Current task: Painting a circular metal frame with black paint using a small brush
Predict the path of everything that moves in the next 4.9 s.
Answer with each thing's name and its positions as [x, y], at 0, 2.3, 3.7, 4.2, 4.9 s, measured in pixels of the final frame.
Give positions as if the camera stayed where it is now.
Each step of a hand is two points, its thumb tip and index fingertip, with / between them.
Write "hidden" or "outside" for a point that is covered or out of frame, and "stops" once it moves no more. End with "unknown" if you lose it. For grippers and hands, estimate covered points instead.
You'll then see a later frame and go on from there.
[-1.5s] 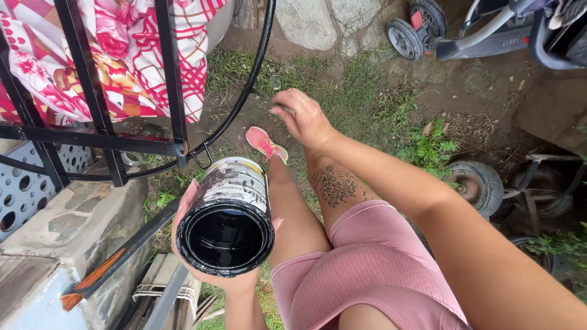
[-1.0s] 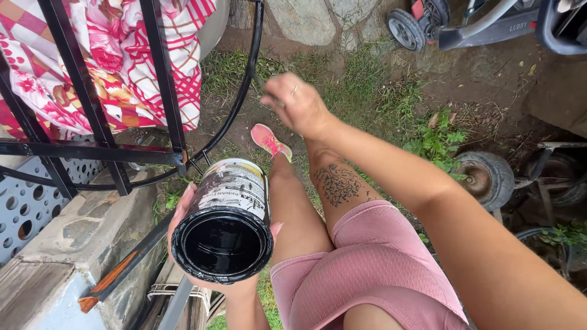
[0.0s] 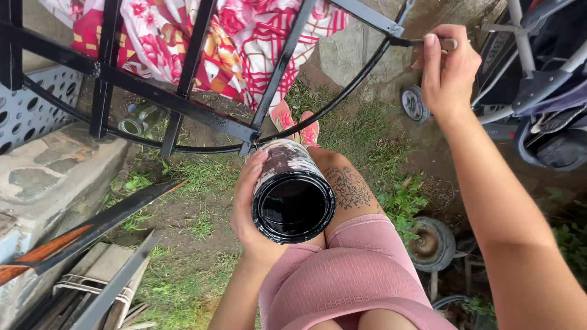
open can of black paint: [292, 193] hidden hidden [463, 134] [509, 98]
small paintbrush: [422, 42] [406, 59] [421, 47] outside outside
right hand: [432, 36]/[431, 38] [410, 69]/[409, 58] [425, 49]/[425, 50] outside outside

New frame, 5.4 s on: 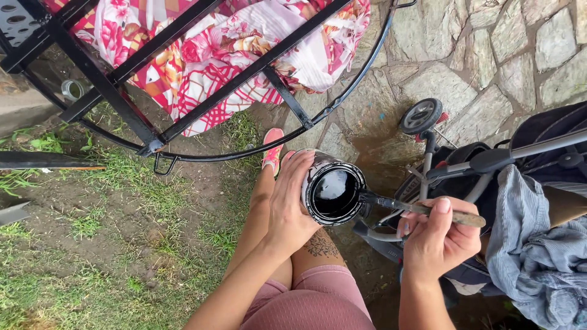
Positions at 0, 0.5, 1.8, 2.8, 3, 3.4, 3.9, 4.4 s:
open can of black paint: [328, 188] [332, 177] [231, 108] [222, 110] [221, 109] [227, 112] [219, 106] [224, 100]
small paintbrush: [422, 210] [404, 205] [347, 97] [343, 111] [345, 113] [341, 96] [343, 113] [344, 107]
left hand: [335, 199]/[312, 160] [337, 188]/[313, 147] [246, 119]/[205, 75] [239, 122]/[195, 80] [238, 120]/[195, 79] [240, 119]/[200, 81] [235, 112]/[192, 77] [237, 106]/[197, 71]
right hand: [446, 202]/[436, 209] [426, 205]/[422, 203] [355, 96]/[352, 95] [348, 112]/[348, 111] [350, 114]/[350, 113] [347, 91]/[348, 92] [340, 117]/[344, 110] [343, 112]/[346, 108]

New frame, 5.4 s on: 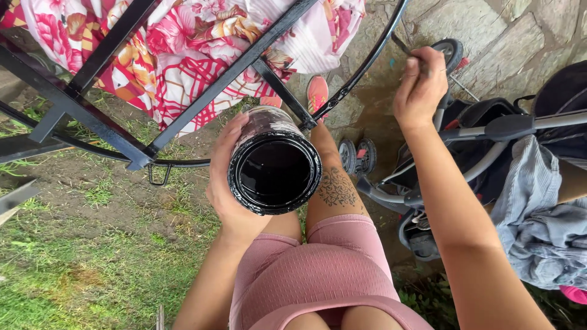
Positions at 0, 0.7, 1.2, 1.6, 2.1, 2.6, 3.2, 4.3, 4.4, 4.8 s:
open can of black paint: [272, 162] [325, 176] [329, 181] [335, 182] [340, 176] [350, 168] [389, 130] [342, 121] [333, 127] [329, 132]
small paintbrush: [408, 52] [399, 65] [337, 121] [359, 98] [400, 60] [443, 14] [481, 160] [440, 9] outside [414, 49]
left hand: [283, 170]/[236, 134] [334, 177]/[285, 155] [345, 180]/[290, 165] [347, 181]/[293, 166] [347, 174]/[301, 160] [363, 167]/[312, 148] [393, 132]/[364, 107] [358, 126]/[305, 98] [349, 130]/[297, 104] [344, 133]/[290, 109]
right hand: [411, 62]/[408, 59] [400, 74]/[401, 70] [344, 123]/[343, 118] [368, 97]/[367, 92] [397, 67]/[405, 61] [453, 20]/[446, 18] [499, 163]/[489, 159] outside/[449, 4] outside [415, 56]/[416, 44]

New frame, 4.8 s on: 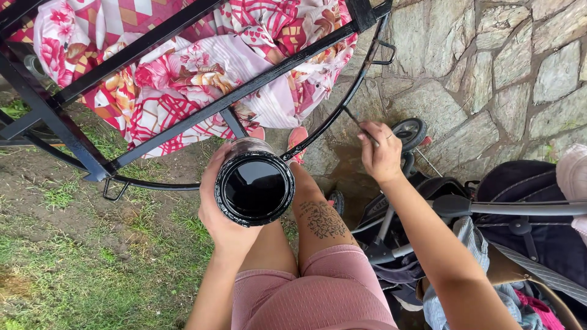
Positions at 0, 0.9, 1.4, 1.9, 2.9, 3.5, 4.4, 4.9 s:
open can of black paint: [254, 182] [265, 188] [259, 194] [253, 196] [258, 193] [243, 176] [248, 171] [277, 160]
small paintbrush: [360, 126] [351, 132] [361, 113] [365, 112] [393, 99] [378, 92] [393, 68] [381, 100]
left hand: [269, 186]/[221, 158] [281, 190]/[233, 165] [276, 196]/[225, 171] [289, 212]/[220, 174] [288, 219]/[225, 192] [273, 211]/[213, 193] [279, 209]/[217, 185] [310, 201]/[255, 157]
right hand: [361, 131]/[362, 122] [358, 135]/[354, 129] [356, 120]/[362, 113] [370, 117]/[369, 112] [395, 107]/[395, 103] [389, 97]/[386, 92] [403, 75]/[396, 72] [392, 95]/[386, 97]

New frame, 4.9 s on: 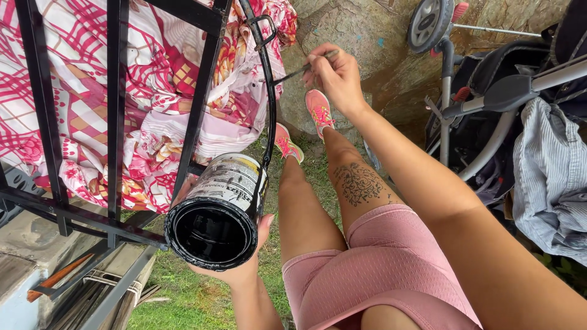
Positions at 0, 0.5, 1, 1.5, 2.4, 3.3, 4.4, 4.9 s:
open can of black paint: [217, 214] [222, 211] [195, 236] [154, 246] [110, 249] [139, 256] [198, 232] [215, 222]
small paintbrush: [303, 70] [292, 59] [254, 51] [257, 18] [269, 30] [249, 26] outside outside
left hand: [275, 221]/[191, 228] [267, 219]/[185, 208] [206, 234]/[162, 226] [165, 250]/[126, 233] [117, 255]/[90, 234] [147, 261]/[116, 243] [210, 236]/[164, 227] [221, 211]/[180, 215]
right hand: [310, 56]/[306, 62] [298, 65]/[295, 59] [255, 54]/[261, 49] [262, 11]/[259, 17] [271, 21]/[276, 24] [246, 24]/[255, 22] outside outside

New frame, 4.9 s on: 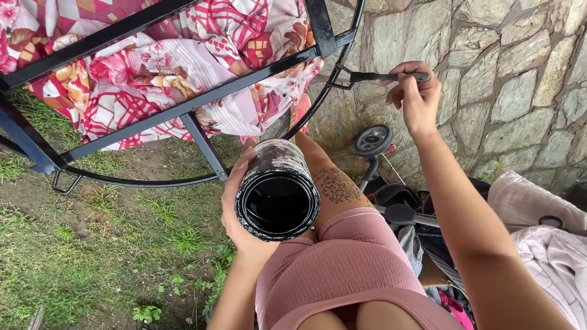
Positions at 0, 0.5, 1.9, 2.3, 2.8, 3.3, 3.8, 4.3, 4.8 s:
open can of black paint: [277, 192] [268, 193] [271, 190] [275, 189] [279, 183] [284, 178] [294, 168] [294, 162] [293, 159]
small paintbrush: [389, 77] [390, 63] [354, 71] [358, 59] [369, 55] [365, 58] [364, 59] [372, 61] [388, 49]
left hand: [287, 186]/[246, 165] [278, 190]/[235, 171] [278, 190]/[238, 169] [282, 196]/[243, 167] [289, 196]/[246, 163] [289, 184]/[250, 156] [295, 173]/[260, 143] [295, 166]/[261, 135] [298, 164]/[258, 134]
right hand: [399, 75]/[392, 74] [400, 62]/[392, 63] [360, 75]/[354, 74] [363, 60]/[359, 60] [384, 49]/[376, 52] [380, 57]/[370, 58] [377, 55]/[366, 56] [380, 58]/[370, 59] [400, 47]/[389, 47]

